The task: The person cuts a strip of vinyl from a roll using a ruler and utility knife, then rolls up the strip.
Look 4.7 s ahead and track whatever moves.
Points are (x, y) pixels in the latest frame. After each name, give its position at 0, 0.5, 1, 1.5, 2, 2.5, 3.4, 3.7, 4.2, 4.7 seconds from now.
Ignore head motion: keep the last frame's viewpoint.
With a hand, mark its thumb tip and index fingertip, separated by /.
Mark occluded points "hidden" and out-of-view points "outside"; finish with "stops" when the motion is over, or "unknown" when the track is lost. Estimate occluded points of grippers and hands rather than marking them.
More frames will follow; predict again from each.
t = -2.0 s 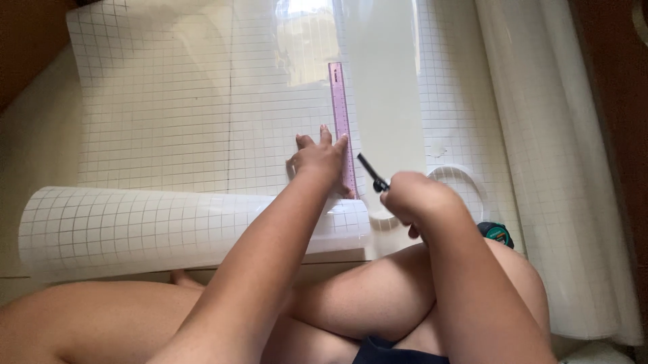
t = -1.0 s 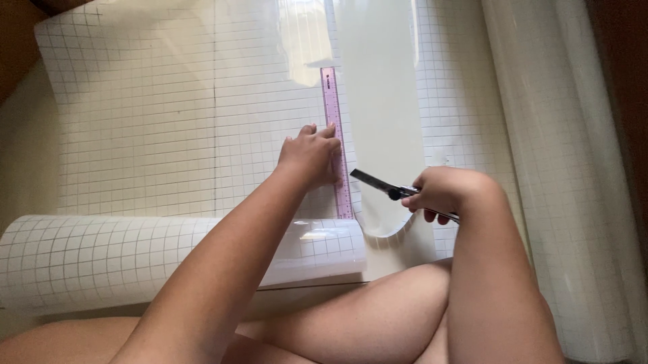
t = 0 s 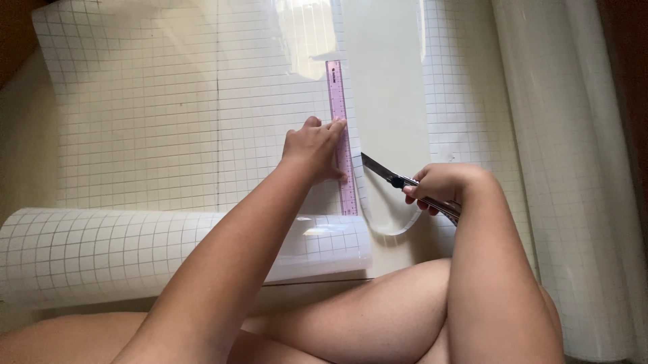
utility knife: (409, 186) (414, 158) (363, 158) (359, 161) (366, 190) (370, 160) (365, 181) (373, 198) (371, 159) (362, 164)
thin vinyl strip: (392, 233) (380, 240) stops
left hand: (344, 178)/(344, 126) (342, 180)/(342, 130) (344, 182)/(343, 132) (343, 188)/(343, 130) stops
right hand: (410, 192)/(408, 205) (407, 164)/(413, 180) (363, 173)/(372, 177) (370, 177)/(369, 178) (381, 210)/(380, 206) (383, 185)/(382, 182) (378, 199)/(379, 197) (391, 228)/(392, 218) (370, 171)/(383, 172) (374, 181)/(374, 179)

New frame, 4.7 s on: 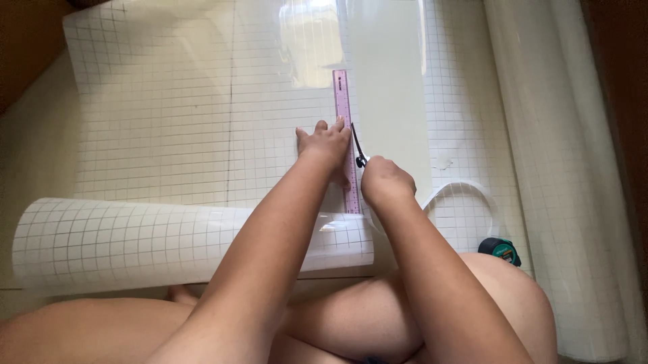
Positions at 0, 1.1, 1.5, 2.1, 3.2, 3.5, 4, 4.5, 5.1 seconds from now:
utility knife: (366, 167) (376, 166) (366, 164) (395, 204) (401, 174) (400, 168) (408, 151) (390, 135) (369, 135)
thin vinyl strip: (379, 232) (379, 232) (379, 232) (379, 232) (392, 234) stops
left hand: (348, 192)/(348, 139) (349, 190)/(347, 140) (347, 191)/(347, 140) (348, 193)/(347, 140) (348, 190)/(346, 141) (349, 191)/(346, 141) (351, 172)/(345, 140) (347, 159)/(338, 102) (346, 154)/(343, 104)
right hand: (376, 184)/(377, 182) (378, 174)/(385, 186) (370, 170)/(374, 179) (397, 212)/(401, 220) (395, 175)/(397, 182) (392, 166)/(395, 175) (407, 154)/(411, 159) (387, 138)/(391, 140) (371, 137)/(375, 142)

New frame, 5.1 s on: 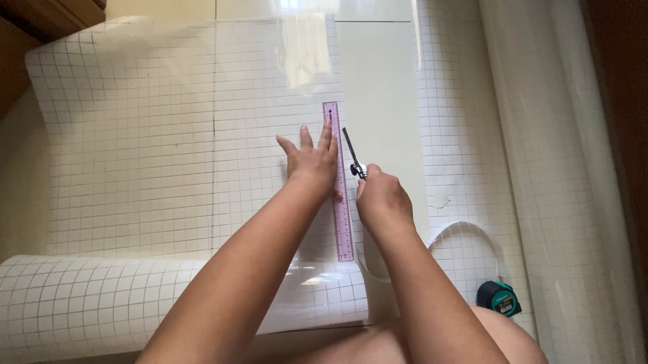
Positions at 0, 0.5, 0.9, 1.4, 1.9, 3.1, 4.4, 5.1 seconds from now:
utility knife: (362, 177) (354, 176) (370, 182) (380, 172) (378, 172) (378, 171) (361, 175) (370, 214)
right hand: (365, 181)/(369, 184) (360, 182)/(361, 185) (372, 189)/(374, 191) (377, 183)/(381, 176) (375, 183)/(378, 178) (374, 185)/(377, 181) (363, 179)/(365, 181) (383, 226)/(382, 230)

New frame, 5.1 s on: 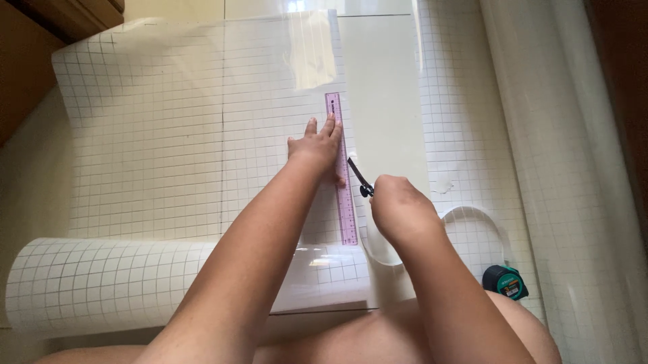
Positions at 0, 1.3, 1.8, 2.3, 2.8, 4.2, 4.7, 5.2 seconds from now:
utility knife: (372, 195) (364, 173) (364, 163) (355, 168) (366, 205) (360, 177) (374, 203) (361, 164)
right hand: (385, 206)/(384, 211) (367, 181)/(375, 182) (366, 169)/(374, 173) (357, 179)/(366, 178) (379, 227)/(379, 222) (362, 188)/(371, 190) (378, 217)/(387, 229) (364, 170)/(369, 175)

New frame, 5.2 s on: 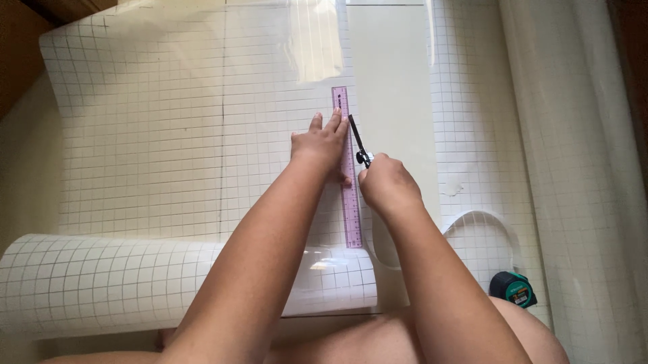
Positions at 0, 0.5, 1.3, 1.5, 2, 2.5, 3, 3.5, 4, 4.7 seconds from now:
utility knife: (369, 163) (367, 165) (391, 217) (404, 198) (368, 166) (365, 165) (386, 212) (427, 188) (412, 183) (410, 183)
right hand: (371, 169)/(376, 175) (369, 173)/(377, 175) (393, 231)/(407, 242) (415, 209)/(421, 218) (372, 173)/(380, 177) (359, 178)/(369, 183) (391, 223)/(401, 235) (428, 193)/(434, 202) (411, 182)/(411, 188) (406, 183)/(405, 192)

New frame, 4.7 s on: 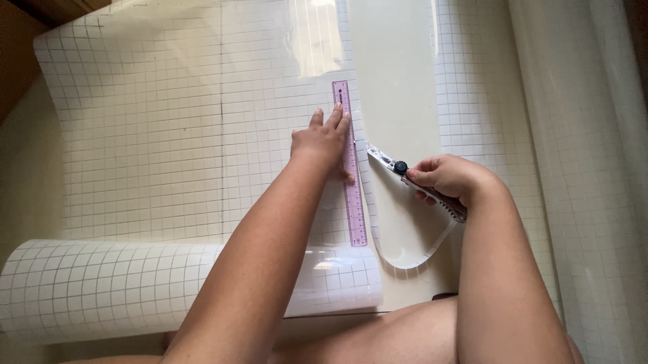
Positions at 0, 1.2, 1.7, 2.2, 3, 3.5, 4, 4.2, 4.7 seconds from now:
utility knife: (414, 178) (375, 180) (385, 219) (401, 214) (416, 192) (418, 186) (418, 172) (435, 135) (431, 151)
thin vinyl strip: (407, 267) (397, 267) (397, 267) (397, 267) (407, 267) (409, 259) (412, 239) (382, 224) (405, 262)
left hand: (351, 184)/(346, 118) (352, 184)/(346, 119) (351, 183)/(346, 118) (350, 183)/(346, 118) (351, 185)/(346, 118) (350, 184)/(346, 118) (348, 184)/(344, 118) (342, 173)/(346, 117) (280, 190)/(279, 146)
right hand: (410, 177)/(409, 186) (385, 187)/(390, 189) (399, 242)/(398, 241) (398, 217)/(411, 227) (413, 195)/(411, 205) (410, 185)/(412, 198) (413, 172)/(412, 182) (431, 136)/(425, 143) (439, 162)/(442, 155)

